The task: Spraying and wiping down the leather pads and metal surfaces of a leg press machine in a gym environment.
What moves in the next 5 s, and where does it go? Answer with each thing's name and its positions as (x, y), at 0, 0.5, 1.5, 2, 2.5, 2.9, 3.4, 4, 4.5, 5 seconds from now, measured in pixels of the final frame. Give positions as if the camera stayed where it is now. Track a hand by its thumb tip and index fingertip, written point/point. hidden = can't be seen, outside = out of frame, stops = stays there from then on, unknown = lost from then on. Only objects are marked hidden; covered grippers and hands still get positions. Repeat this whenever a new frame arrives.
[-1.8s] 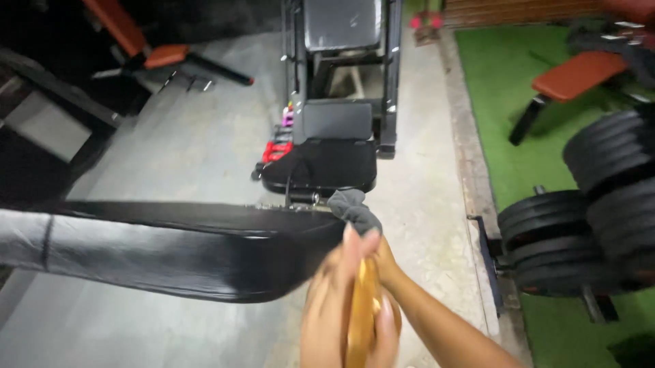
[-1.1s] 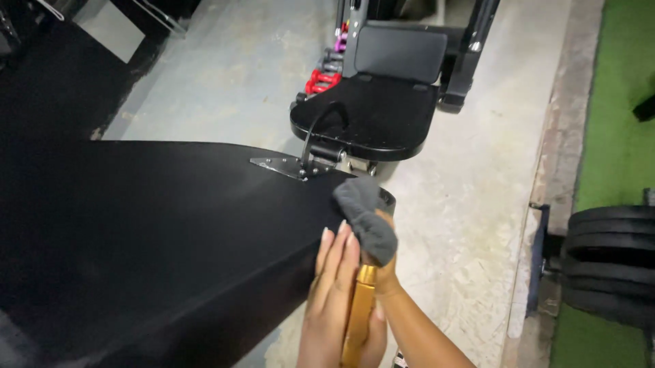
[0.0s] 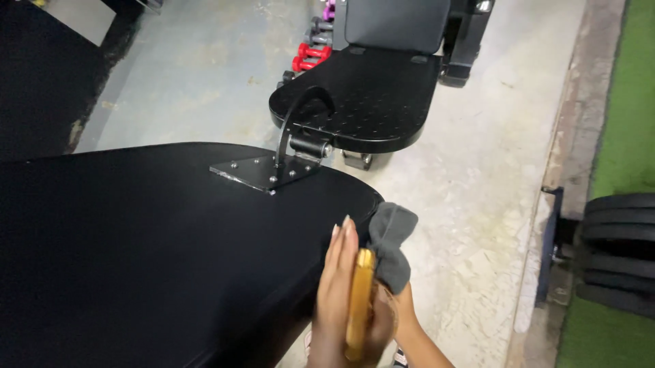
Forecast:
gold spray bottle: (366, 309) (406, 268) hidden hidden hidden (395, 217) (431, 316) outside outside outside
gray cleaning cloth: (392, 243) (450, 196) (369, 194) (355, 182) (378, 208) (410, 211) (403, 163) (464, 169) hidden (300, 221)
left hand: (373, 286)/(348, 231) (419, 268)/(389, 196) unknown
right hand: (377, 269)/(380, 250) (434, 217)/(437, 190) (351, 184)/(350, 182) (337, 184)/(336, 177) (367, 200)/(364, 208) (396, 224)/(379, 223) (411, 244)/(397, 237) (442, 190)/(454, 126) unknown

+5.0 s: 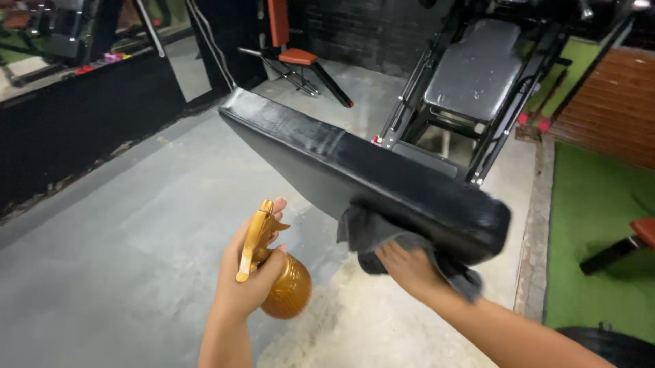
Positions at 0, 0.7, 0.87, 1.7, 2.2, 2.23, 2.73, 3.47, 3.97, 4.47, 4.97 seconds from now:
gold spray bottle: (274, 268) (229, 248) (229, 245) (215, 247) (232, 252) (235, 253) (258, 265) (246, 297) (282, 275) (302, 277) (307, 258)
gray cleaning cloth: (394, 243) (356, 213) (369, 228) (302, 174) (409, 251) (415, 256) (376, 216) (339, 217) (359, 234) (422, 251) (329, 203)
left hand: (280, 247)/(275, 202) (237, 232)/(233, 192) (238, 230)/(237, 191) (222, 234)/(219, 199) (242, 242)/(243, 205) (245, 242)/(247, 206) (264, 253)/(270, 215) (252, 298)/(244, 265) (285, 279)/(285, 249) (306, 276)/(305, 261) (310, 262)/(310, 240)
right hand: (389, 255)/(378, 241) (344, 220)/(346, 215) (366, 233)/(366, 212) (328, 207)/(324, 189) (407, 256)/(394, 243) (419, 255)/(403, 243) (353, 208)/(347, 189) (335, 213)/(320, 201) (354, 225)/(345, 214) (420, 263)/(417, 248) (331, 208)/(328, 195)

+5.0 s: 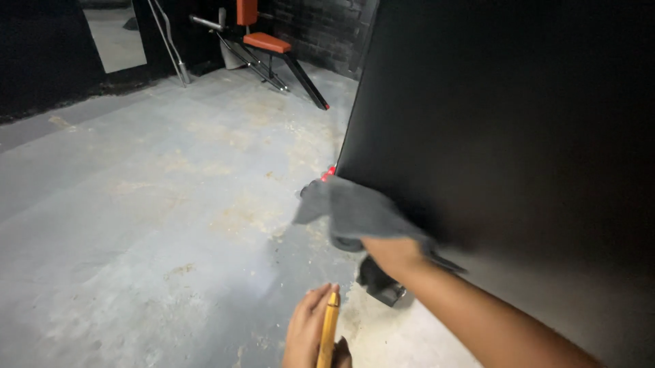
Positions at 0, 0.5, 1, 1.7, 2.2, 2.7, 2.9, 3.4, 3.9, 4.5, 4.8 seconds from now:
gold spray bottle: (331, 332) (332, 337) (438, 328) (400, 312) (331, 300) (359, 309) (376, 317) outside hidden hidden hidden
gray cleaning cloth: (360, 217) (419, 273) (616, 331) outside (438, 261) (402, 255) (463, 296) outside hidden hidden hidden
left hand: (335, 340)/(337, 291) (330, 343)/(332, 285) (444, 322)/(447, 272) (404, 305)/(408, 266) (338, 300)/(338, 250) (366, 311)/(363, 260) (381, 327)/(388, 263) outside unknown
right hand: (364, 225)/(358, 202) (417, 277)/(410, 256) (592, 329)/(599, 298) outside (424, 245)/(435, 220) (396, 256)/(379, 238) (473, 278)/(446, 264) outside unknown

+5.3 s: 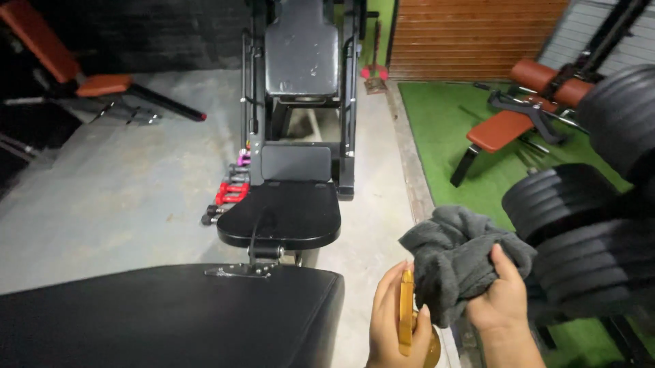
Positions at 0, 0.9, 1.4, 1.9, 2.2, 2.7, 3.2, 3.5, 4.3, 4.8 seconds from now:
gold spray bottle: (414, 322) (427, 184) (370, 141) (303, 137) (282, 144) (216, 163) (195, 180) (200, 183) (203, 191) (216, 194)
gray cleaning cloth: (461, 258) (457, 166) (423, 135) (357, 110) (331, 111) (295, 122) (255, 144) (236, 166) (243, 198) (262, 171)
left hand: (420, 313)/(407, 269) (421, 172)/(402, 154) (367, 134)/(352, 125) (297, 130)/(280, 127) (274, 140)/(259, 138) (212, 161)/(191, 150) (199, 176)/(188, 174) (204, 184)/(195, 176) (207, 189)/(199, 186) (223, 185)/(220, 189)
right hand: (498, 245)/(473, 234) (464, 156)/(452, 155) (423, 127)/(416, 125) (358, 99)/(353, 105) (328, 102)/(324, 109) (288, 112)/(286, 116) (249, 136)/(250, 139) (232, 159)/(233, 154) (244, 197)/(239, 194) (255, 163)/(259, 162)

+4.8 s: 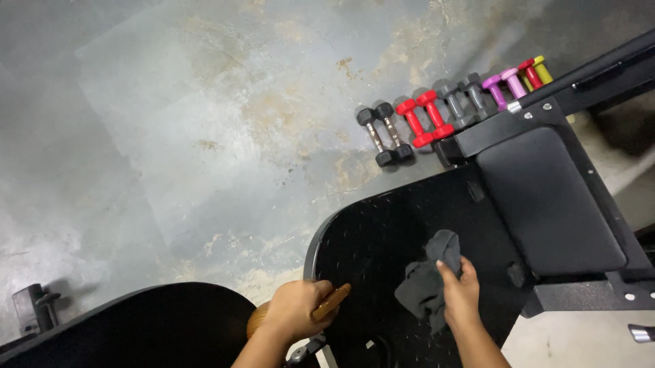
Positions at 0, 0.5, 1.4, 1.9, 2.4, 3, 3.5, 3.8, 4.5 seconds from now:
gold spray bottle: (305, 312) (280, 294) (238, 280) (201, 261) (198, 271) (207, 273) (198, 282) (187, 320) outside
gray cleaning cloth: (430, 281) (354, 226) (308, 230) (309, 267) (284, 232) (305, 255) (296, 272) (293, 322) outside
left hand: (332, 312)/(324, 303) (291, 292)/(286, 260) (233, 264)/(228, 251) (204, 246)/(186, 236) (210, 256)/(188, 241) (223, 256)/(202, 240) (211, 267)/(187, 252) (206, 306)/(188, 280) outside
right hand: (441, 262)/(452, 253) (342, 254)/(348, 231) (276, 263)/(285, 256) (296, 316)/(293, 307) (270, 260)/(274, 250) (282, 242)/(286, 229) (275, 309)/(269, 291) (291, 358)/(272, 347) outside

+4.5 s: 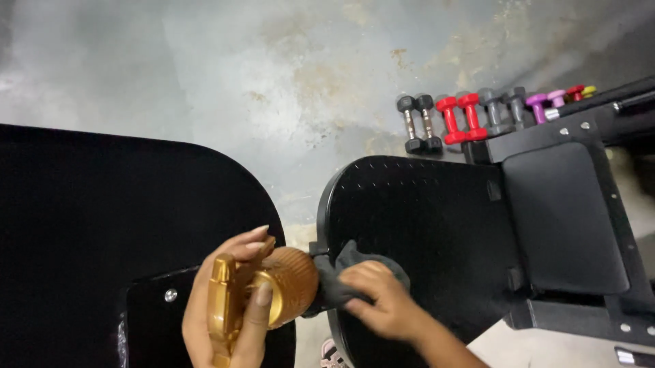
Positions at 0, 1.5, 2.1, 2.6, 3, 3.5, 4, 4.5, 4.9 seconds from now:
gold spray bottle: (261, 291) (305, 330) (306, 332) (307, 338) (301, 331) (301, 319) (289, 301) (284, 292) (283, 290)
gray cleaning cloth: (358, 274) (356, 238) (385, 304) (377, 291) (371, 277) (399, 348) (355, 242) stops
left hand: (266, 274)/(254, 247) (316, 312)/(310, 281) (319, 313)/(309, 283) (320, 316)/(309, 285) (315, 314)/(299, 285) (314, 302)/(302, 274) (303, 287)/(293, 262) (300, 278)/(287, 251) (297, 273)/(281, 248)
right hand: (350, 308)/(342, 283) (346, 272)/(349, 248) (401, 318)/(417, 302) (361, 352)/(351, 340) (344, 326)/(337, 316) outside (345, 263)/(340, 255) (345, 266)/(341, 256) (346, 267)/(341, 261)

